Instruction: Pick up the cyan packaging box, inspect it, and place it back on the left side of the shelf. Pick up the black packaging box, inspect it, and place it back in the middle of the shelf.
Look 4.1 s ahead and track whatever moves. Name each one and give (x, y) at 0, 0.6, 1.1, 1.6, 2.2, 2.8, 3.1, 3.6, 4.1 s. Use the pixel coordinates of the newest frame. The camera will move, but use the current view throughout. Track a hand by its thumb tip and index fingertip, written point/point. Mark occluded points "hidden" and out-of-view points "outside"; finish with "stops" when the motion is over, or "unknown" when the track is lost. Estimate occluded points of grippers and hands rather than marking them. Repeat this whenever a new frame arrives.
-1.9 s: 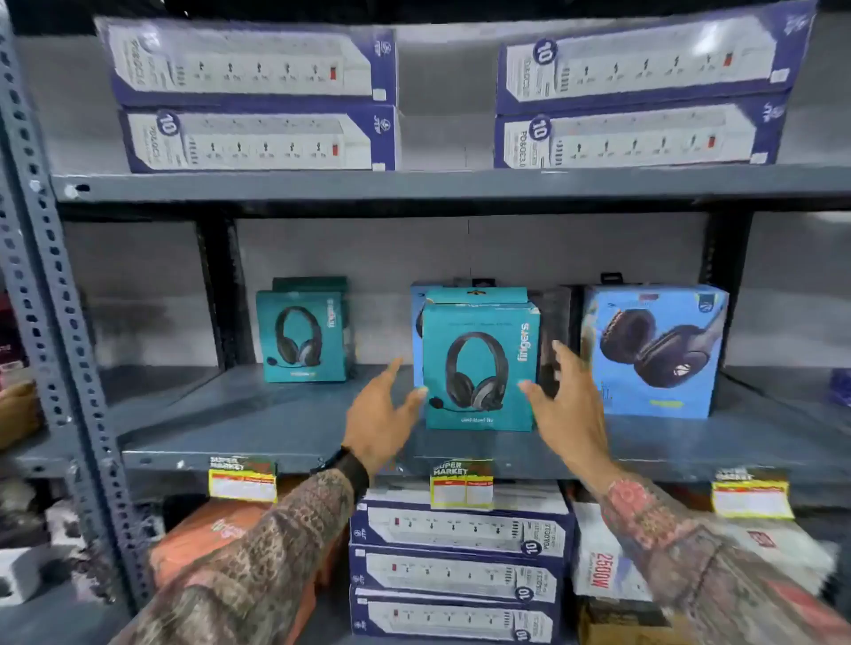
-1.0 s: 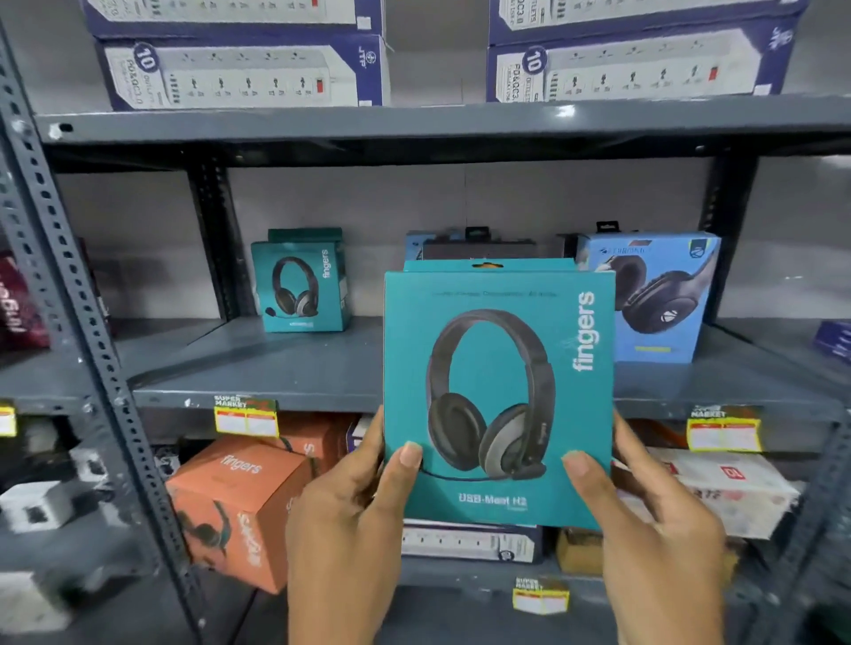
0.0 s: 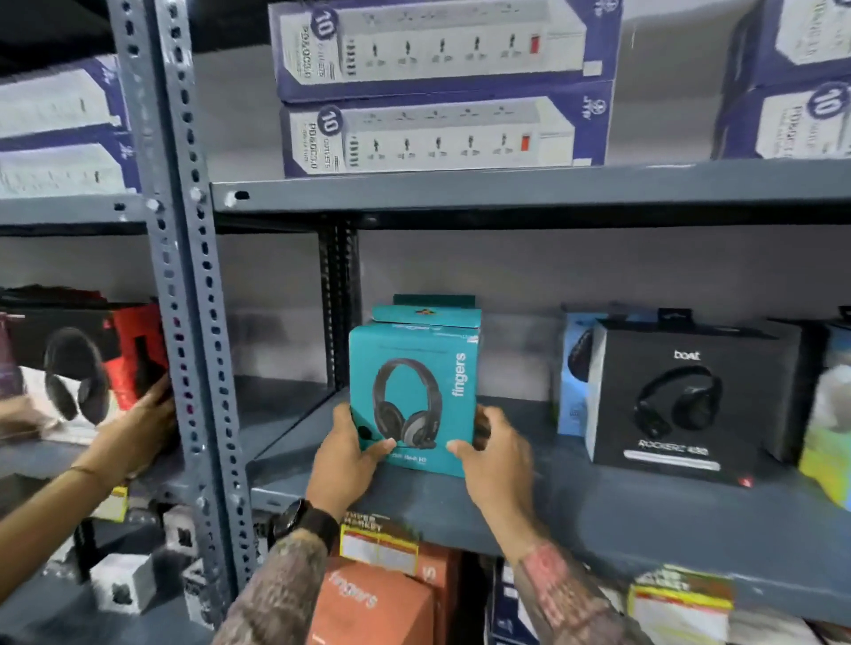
teal Fingers headset box: (414, 392) (421, 370) stops
black boAt Rockerz headphone box: (678, 399) (678, 399) (678, 399) (679, 404) (805, 462) (505, 421) (473, 416) (453, 413) (453, 413)
left hand: (388, 448)/(362, 419) (381, 414)/(342, 383) (665, 445)/(625, 389) (639, 427)/(620, 403) (765, 497)/(668, 425) (495, 460)/(460, 422) (447, 466)/(419, 425) (682, 443)/(693, 426) outside/(821, 402)
right hand: (449, 448)/(465, 418) (471, 420)/(490, 383) (761, 453)/(780, 417) (755, 440)/(745, 410) outside (596, 464)/(599, 423) (560, 455)/(561, 416) outside outside

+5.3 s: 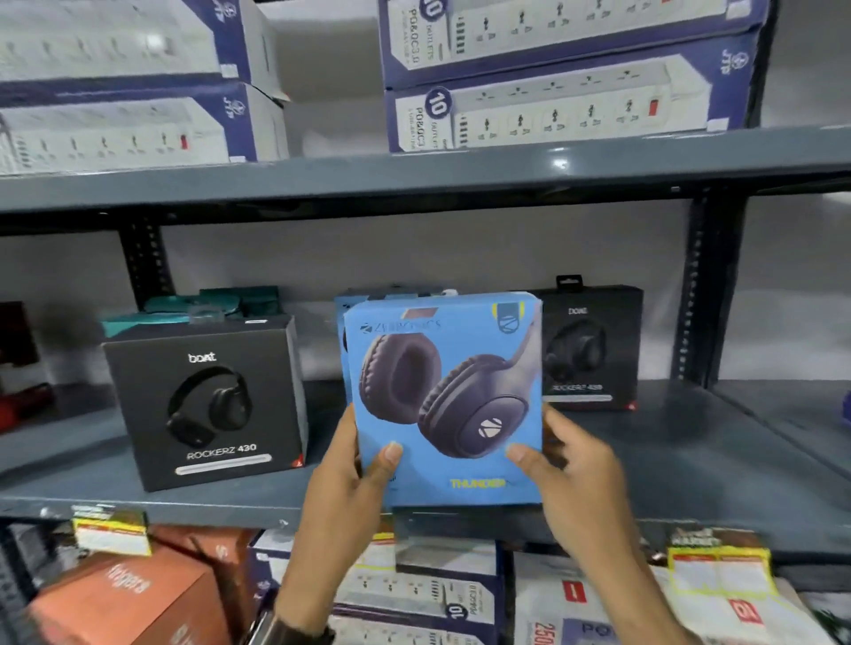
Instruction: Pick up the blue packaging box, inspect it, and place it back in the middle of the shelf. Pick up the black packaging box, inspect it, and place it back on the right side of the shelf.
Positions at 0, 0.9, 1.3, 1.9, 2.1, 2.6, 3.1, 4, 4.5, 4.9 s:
black boAt Rockerz headphone box: (207, 402) (207, 402) (207, 402) (236, 410) (270, 400) (556, 396) (587, 376) (586, 371) (604, 379) (636, 398)
blue Zebronics headphone box: (445, 400) (389, 370) stops
black boAt Rockerz headphone box: (590, 348) (590, 348) (590, 348) (590, 348) (590, 348) (590, 348) (590, 348) (561, 295) (564, 297) (589, 302)
left hand: (393, 444)/(379, 392) (353, 426)/(316, 391) (131, 449)/(116, 424) (131, 463)/(128, 419) (151, 459)/(137, 411) (471, 442)/(466, 392) (541, 415)/(542, 381) (556, 367)/(557, 370) (562, 399)/(564, 397) (595, 414)/(574, 400)
right hand: (512, 455)/(516, 402) (434, 409)/(451, 382) (271, 445)/(296, 397) (280, 447)/(296, 407) (319, 452)/(330, 418) (640, 455)/(643, 407) (665, 415)/(672, 400) (622, 377)/(624, 361) (649, 396)/(652, 387) (679, 412)/(668, 395)

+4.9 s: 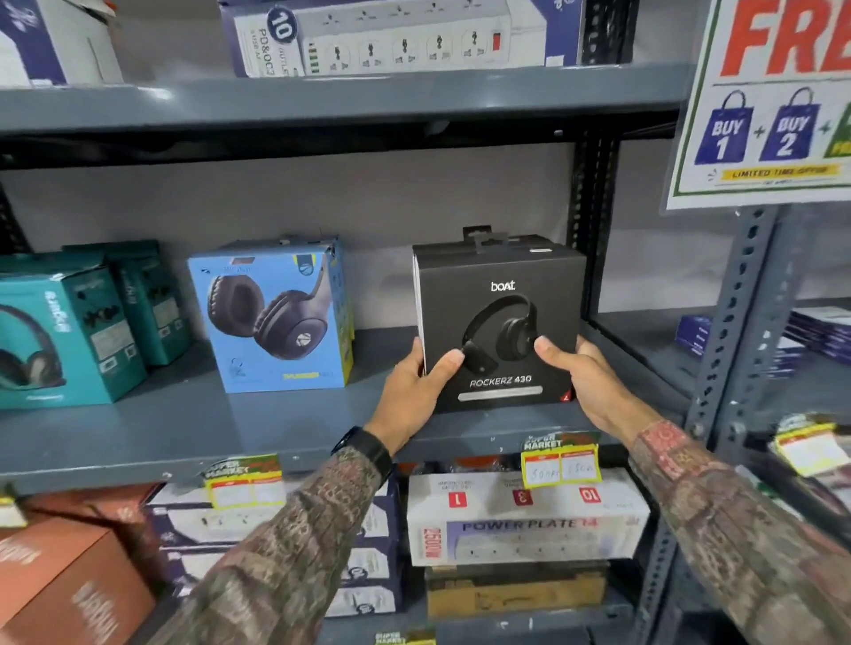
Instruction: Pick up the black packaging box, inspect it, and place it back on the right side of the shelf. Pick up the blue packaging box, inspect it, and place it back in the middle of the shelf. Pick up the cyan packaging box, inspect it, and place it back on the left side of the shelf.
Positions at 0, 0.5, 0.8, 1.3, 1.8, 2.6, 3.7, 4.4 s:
teal Fingers headset box: (60, 332) (60, 332) (60, 332) (60, 332) (60, 332) (60, 332) (148, 336) (162, 334)
blue Zebronics headphone box: (270, 319) (270, 319) (270, 319) (283, 321) (281, 320) (257, 349) (287, 356) (287, 356)
black boAt Rockerz headphone box: (472, 245) (426, 313) (426, 313) (426, 313) (426, 313) (426, 313) hidden hidden
blue Zebronics headphone box: (343, 299) (343, 299) (343, 299) (295, 244) (293, 242) (267, 253) (206, 322) (206, 322)
left hand: (458, 346)/(451, 337) (375, 403)/(355, 367) (224, 371)/(223, 354) (254, 352)/(262, 328) (244, 350)/(252, 334) (199, 395)/(209, 367) (34, 375)/(41, 337) (50, 372)/(64, 352)
right hand: (532, 339)/(530, 326) (513, 411)/(535, 387) (306, 402)/(348, 349) (288, 360)/(316, 323) (291, 363)/(309, 327) (259, 403)/(282, 367) (52, 368)/(145, 318) (82, 370)/(106, 347)

